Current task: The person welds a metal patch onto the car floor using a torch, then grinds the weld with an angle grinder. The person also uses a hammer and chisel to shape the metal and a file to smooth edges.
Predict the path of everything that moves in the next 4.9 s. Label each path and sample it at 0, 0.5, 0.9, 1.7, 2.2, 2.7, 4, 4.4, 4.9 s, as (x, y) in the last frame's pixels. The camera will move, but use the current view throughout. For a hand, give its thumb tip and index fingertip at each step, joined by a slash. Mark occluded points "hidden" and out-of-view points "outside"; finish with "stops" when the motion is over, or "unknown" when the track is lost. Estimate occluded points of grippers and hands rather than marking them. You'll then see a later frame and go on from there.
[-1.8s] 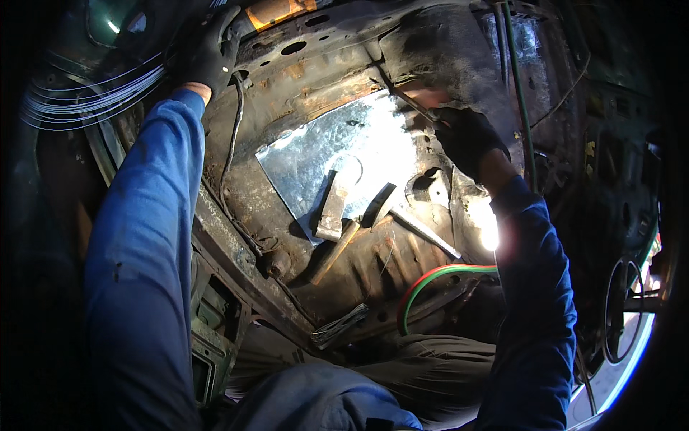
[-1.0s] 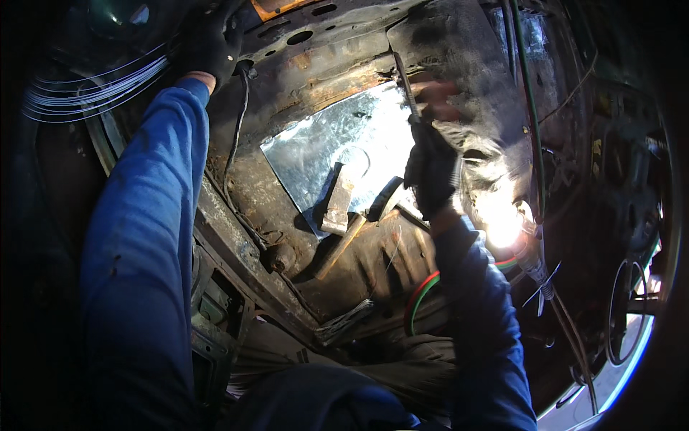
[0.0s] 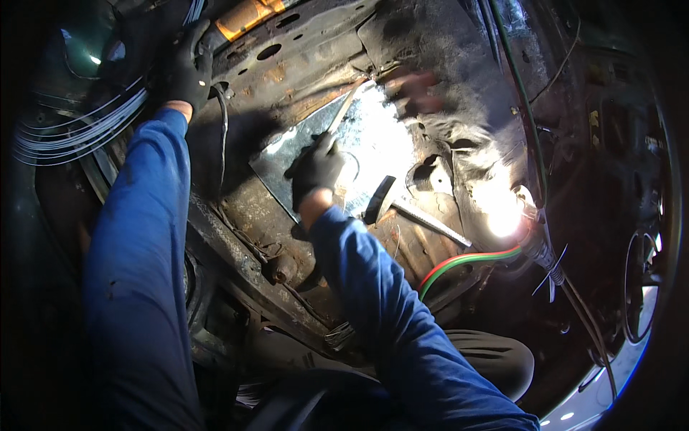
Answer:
long steel chisel: (340, 116) (399, 79) (362, 112) (368, 116) (369, 114) (377, 114) (344, 250) stops
metal-handled hammer: (423, 219) (423, 219) (423, 219) (423, 219) (423, 219) (423, 219) (402, 208) hidden hidden
left hand: (210, 33)/(212, 15) (206, 39)/(210, 17) (210, 38)/(213, 16) (208, 41)/(213, 16) (211, 39)/(213, 15) (208, 40)/(213, 16) (211, 33)/(208, 19) (205, 37)/(207, 17) (195, 41)/(194, 23)
right hand: (332, 129)/(316, 132) (384, 115)/(365, 126) (345, 136)/(341, 146) (356, 154)/(356, 147) (362, 151)/(362, 146) (369, 144)/(374, 124) (408, 208)/(417, 190) unknown

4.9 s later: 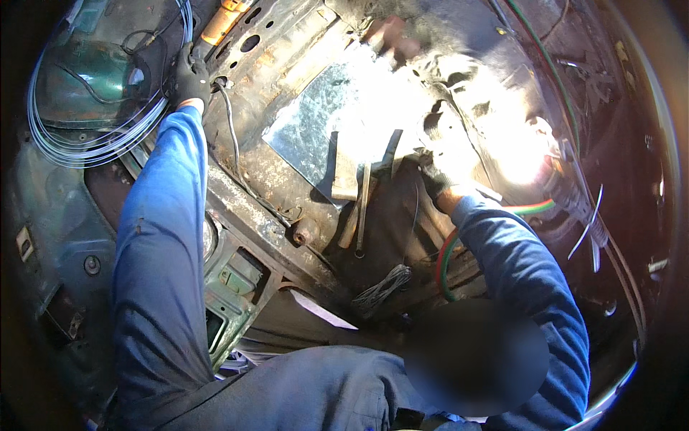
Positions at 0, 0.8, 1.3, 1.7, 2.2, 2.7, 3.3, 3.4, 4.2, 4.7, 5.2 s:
left hand: (196, 55)/(192, 42) (314, 234)/(307, 214) (316, 228)/(304, 209) (312, 229)/(306, 210) outside (307, 285)/(306, 258) (320, 81)/(321, 76) (320, 79)/(321, 75) (320, 84)/(320, 75) (350, 72)/(347, 51) (386, 59)/(386, 42)

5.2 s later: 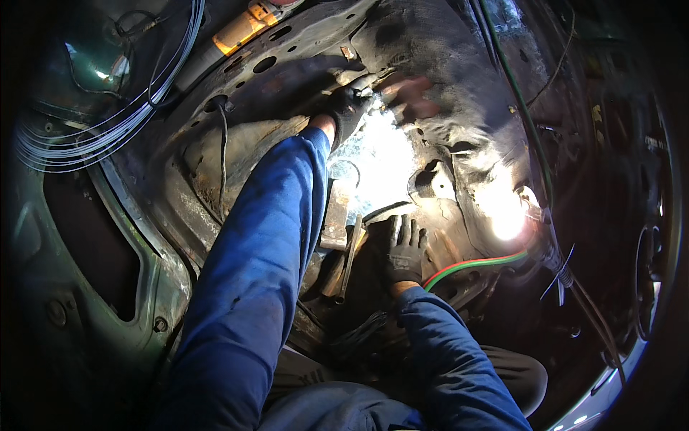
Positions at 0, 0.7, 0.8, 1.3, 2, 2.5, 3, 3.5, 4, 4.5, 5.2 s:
metal-handled hammer: (394, 220) (394, 220) (394, 220) (394, 220) (394, 220) (394, 220) (394, 220) (394, 220) (394, 220) (394, 220) (395, 243)
green lighter: hidden hidden hidden hidden hidden outside outside (503, 430) (481, 370) (460, 345) (384, 176)
left hand: (373, 102)/(373, 83) (306, 182)/(311, 179) (312, 223)/(313, 210) unknown
right hand: (385, 243)/(398, 218) (367, 236)/(382, 207) (361, 235)/(377, 205) (366, 225)/(380, 192) (454, 360)/(470, 280) outside outside (495, 415)/(499, 405) (477, 366)/(478, 354) (454, 346)/(452, 337) (388, 249)/(404, 237)

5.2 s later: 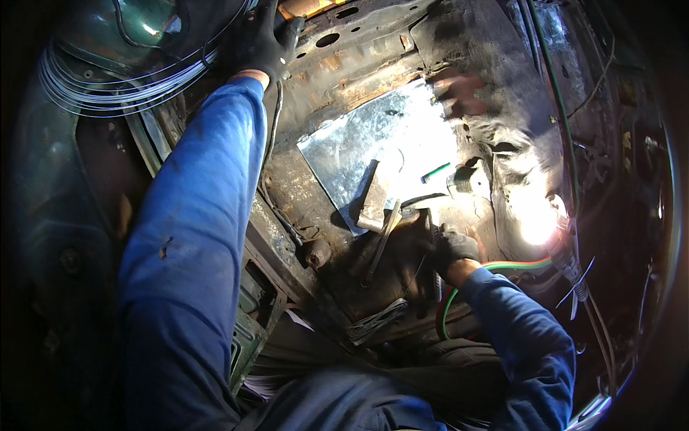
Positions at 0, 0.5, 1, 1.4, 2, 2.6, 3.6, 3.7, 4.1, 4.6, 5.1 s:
metal-handled hammer: (435, 239) (434, 202) (404, 134) (405, 129) (404, 137) (438, 230) (442, 238) stops
orange angle grinder: (304, 6) (304, 6) (304, 6) (304, 6) (304, 6) (304, 6) outside (385, 39) (391, 216) (365, 218) (332, 184)
left hand: (298, 23)/outside (291, 18)/outside (305, 16)/outside (302, 15)/outside (307, 20)/outside (303, 19)/outside outside/(257, 6) (333, 32)/(330, 57) (364, 217)/(361, 229) (362, 239)/(349, 229) (339, 228)/(314, 202)
right hand: (428, 243)/(444, 235) (431, 220)/(436, 198) (403, 151)/(404, 131) (405, 145)/(406, 121) (405, 151)/(404, 129) (447, 249)/(456, 240) (424, 224)/(431, 220) (435, 224)/(440, 219) (447, 166)/(411, 169) (379, 194)/(375, 171) (368, 162)/(358, 152)

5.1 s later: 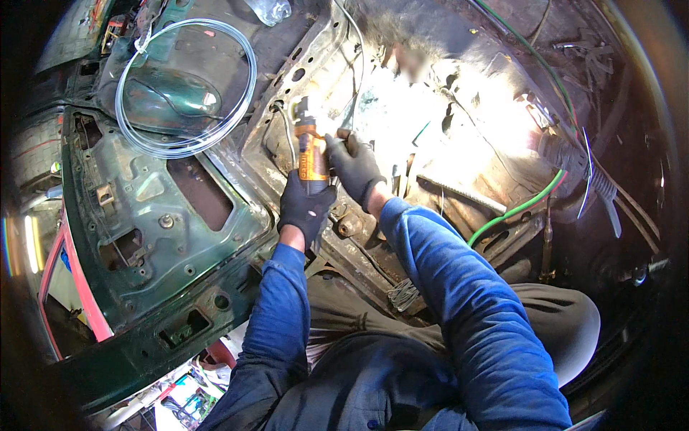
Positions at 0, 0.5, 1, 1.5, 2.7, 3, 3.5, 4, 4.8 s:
orange angle grinder: (312, 162) (301, 144) (312, 148) (317, 147) (325, 147) (329, 142) (327, 143) (330, 143) (332, 147)
left hand: (331, 192)/(313, 179) (325, 178)/(306, 158) (326, 178)/(308, 163) (314, 173)/(306, 153) (315, 172)/(301, 150) (318, 171)/(305, 142) (315, 172)/(305, 144) (319, 171)/(309, 146) (321, 175)/(307, 148)
right hand: (325, 139)/(329, 138) (384, 160)/(385, 149) (439, 175)/(440, 169) (375, 209)/(379, 206) (377, 221)/(362, 208) (371, 203)/(357, 189) (370, 202)/(360, 191) (365, 202)/(358, 190) (362, 203)/(359, 194)

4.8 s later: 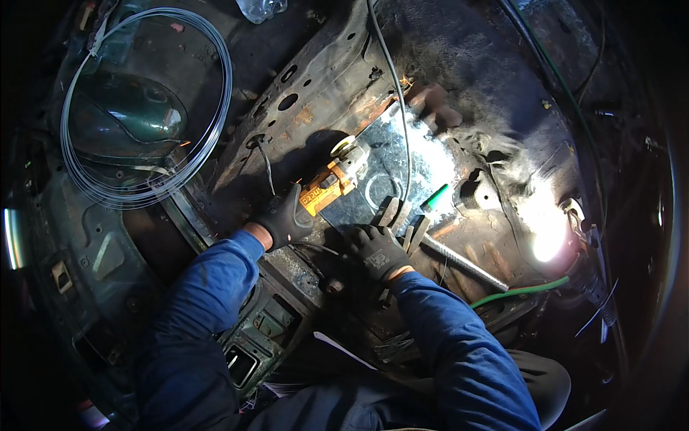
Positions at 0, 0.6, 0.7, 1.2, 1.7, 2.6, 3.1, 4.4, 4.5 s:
left hand: (309, 224)/(293, 185) (309, 222)/(294, 181) (309, 221)/(294, 181) (310, 216)/(294, 175) (310, 219)/(295, 178) (314, 217)/(298, 174) stops

